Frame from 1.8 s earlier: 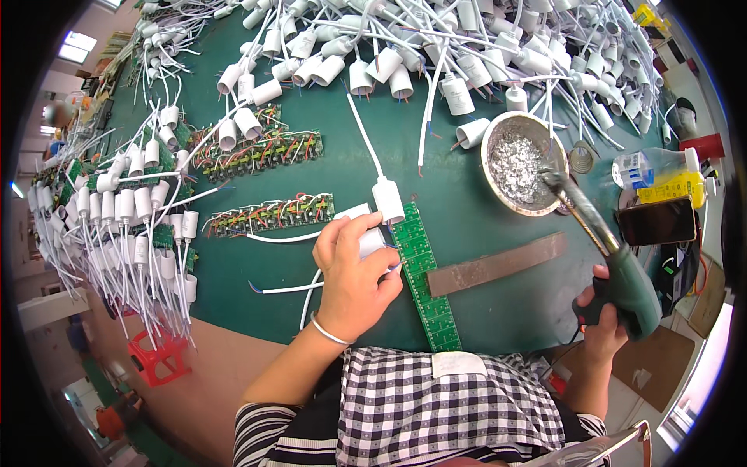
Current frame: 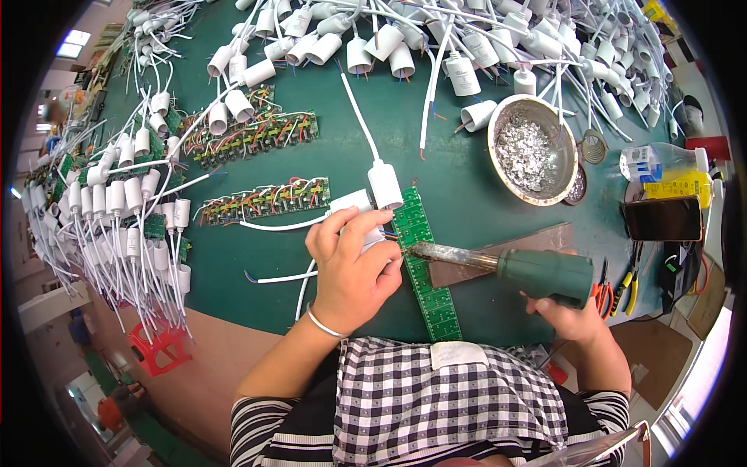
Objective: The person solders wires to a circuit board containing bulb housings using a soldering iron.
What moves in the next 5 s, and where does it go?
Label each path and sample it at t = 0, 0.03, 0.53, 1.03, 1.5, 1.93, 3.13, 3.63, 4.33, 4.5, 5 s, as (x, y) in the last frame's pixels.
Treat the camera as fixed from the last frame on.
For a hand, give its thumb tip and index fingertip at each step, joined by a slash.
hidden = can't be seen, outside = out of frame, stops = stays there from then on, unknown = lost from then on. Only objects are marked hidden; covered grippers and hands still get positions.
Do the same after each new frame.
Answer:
green soldering gun: (537, 273) (537, 273) (535, 272) (654, 272) (662, 275) (647, 278) (624, 276) (617, 281) (591, 283) (562, 300) (515, 354)
white bulb housing with cable: hidden hidden hidden hidden (382, 252) (388, 251) (411, 228) stops
white bulb housing with cable: (358, 56) (358, 56) (358, 56) (358, 56) (358, 56) (358, 56) hidden (361, 54) (310, 275) (379, 294) (385, 273)
left hand: (387, 261)/(389, 256) (387, 261)/(390, 257) (387, 261)/(392, 257) (386, 259)/(391, 255) (387, 259)/(391, 240) (370, 257)/(385, 251) (374, 62)/(359, 36) (335, 58)/(360, 45) (318, 257)/(289, 186) (390, 301)/(385, 269) (394, 268)/(391, 260)
right hand: (532, 307)/(526, 272) (532, 307)/(526, 273) (529, 306)/(524, 272) (632, 295)/(628, 251) (648, 298)/(644, 262) (634, 298)/(635, 262) (607, 298)/(607, 263) (600, 302)/(601, 263) (573, 308)/(565, 273) (546, 326)/(540, 288) (486, 362)/(493, 344)

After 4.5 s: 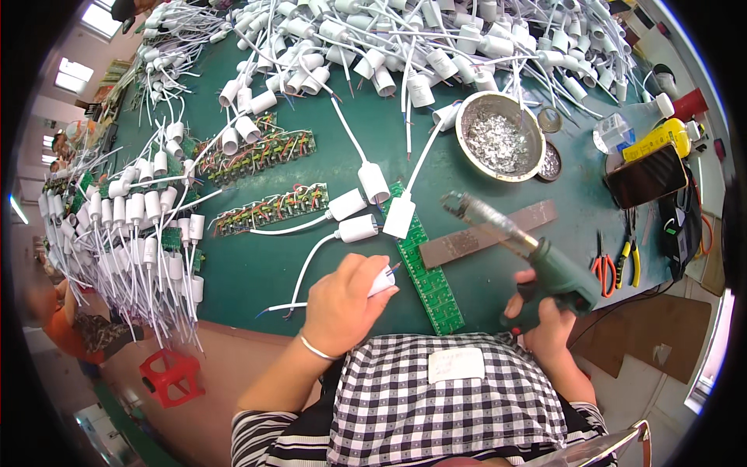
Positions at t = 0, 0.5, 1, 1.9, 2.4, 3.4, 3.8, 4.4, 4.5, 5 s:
green soldering gun: (558, 272) (524, 342) (512, 339) (504, 333) (520, 337) (603, 315) (586, 283) (529, 334) (519, 334) (507, 334)
white bulb housing with cable: (378, 280) (383, 263) (387, 259) (389, 260) (390, 260) (391, 258) (390, 259) (387, 267) (388, 265) (391, 262)
left hand: (390, 291)/(382, 258) (392, 261)/(389, 254) (399, 253)/(395, 252) unknown
right hand: (546, 298)/(535, 266) (496, 355)/(501, 334) (483, 357)/(489, 324) (481, 349)/(484, 330) (489, 348)/(488, 334) (560, 305)/(567, 274) (557, 297)/(563, 263) (500, 346)/(498, 331) (493, 347)/(493, 332) (486, 350)/(498, 317)

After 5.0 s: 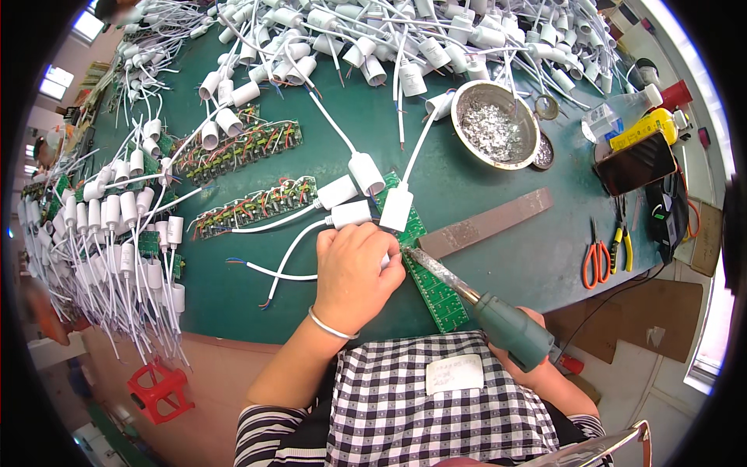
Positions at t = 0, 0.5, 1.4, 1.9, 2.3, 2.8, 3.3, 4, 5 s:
green soldering gun: (508, 327) (545, 320) (508, 325) (605, 229) (600, 251) (603, 248) (606, 261) (601, 249) (463, 289)
white bulb housing with cable: hidden hidden hidden hidden hidden hidden (378, 73) outside (418, 327)
left hand: (392, 260)/(389, 257) (392, 258)/(388, 257) (392, 258)/(388, 257) (397, 255)/(391, 251) (396, 257)/(391, 252) (318, 173)/(320, 160) (372, 84)/(383, 69) outside (429, 325)/(429, 315)
right hand: (487, 346)/(499, 310) (507, 329)/(504, 326) (489, 338)/(492, 324) (586, 251)/(587, 225) (573, 271)/(584, 236) (578, 271)/(582, 236) (580, 280)/(584, 245) (579, 271)/(576, 244) (436, 317)/(437, 292)

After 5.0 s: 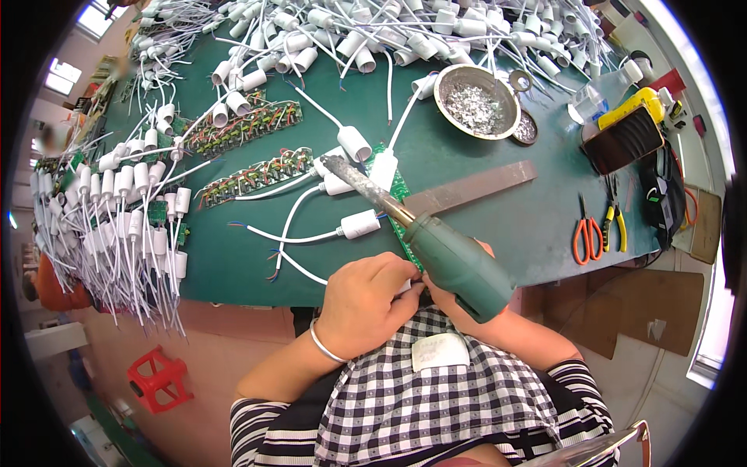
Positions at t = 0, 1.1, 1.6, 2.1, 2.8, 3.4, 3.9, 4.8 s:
green soldering gun: (449, 257) (466, 256) (465, 258) (538, 304) (500, 311) (494, 311) (516, 308) (467, 206)
white bulb housing with cable: (403, 287) (395, 286) (394, 288) (375, 245) (375, 236) (376, 235) (377, 234) (377, 242)
left hand: (413, 287)/(413, 275) (407, 284)/(406, 274) (413, 287)/(407, 276) (380, 245)/(379, 241) (382, 235)/(378, 229) unknown
right hand: (423, 286)/(423, 258) (424, 278)/(422, 271) (423, 285)/(418, 272) (502, 298)/(501, 274) (472, 328)/(475, 302) (470, 325)/(487, 284) (486, 316)/(492, 282) (441, 251)/(437, 190)

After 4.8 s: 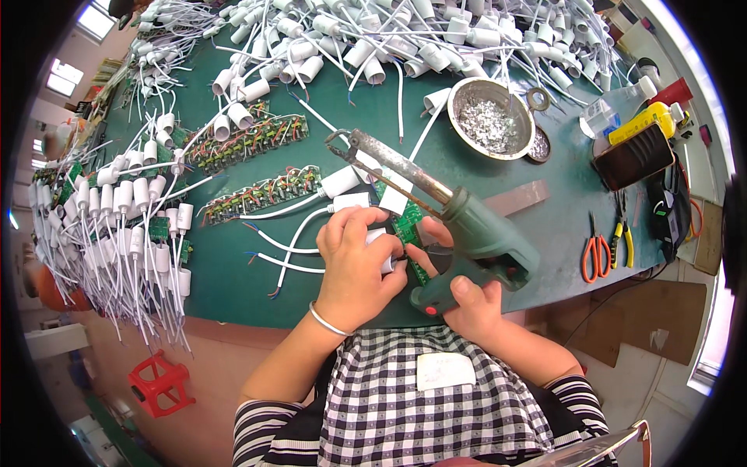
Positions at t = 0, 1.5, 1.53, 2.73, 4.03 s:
green soldering gun: (482, 231) (547, 253) (549, 258) (503, 329) (589, 271)
left hand: (396, 264)/(395, 256) (393, 263)/(392, 255) (392, 263)/(392, 256) (391, 261)/(390, 258) (347, 177)/(366, 145)
right hand: (455, 279)/(451, 213) (513, 292)/(510, 219) (518, 294)/(515, 225) (485, 337)/(485, 322) (562, 298)/(553, 267)

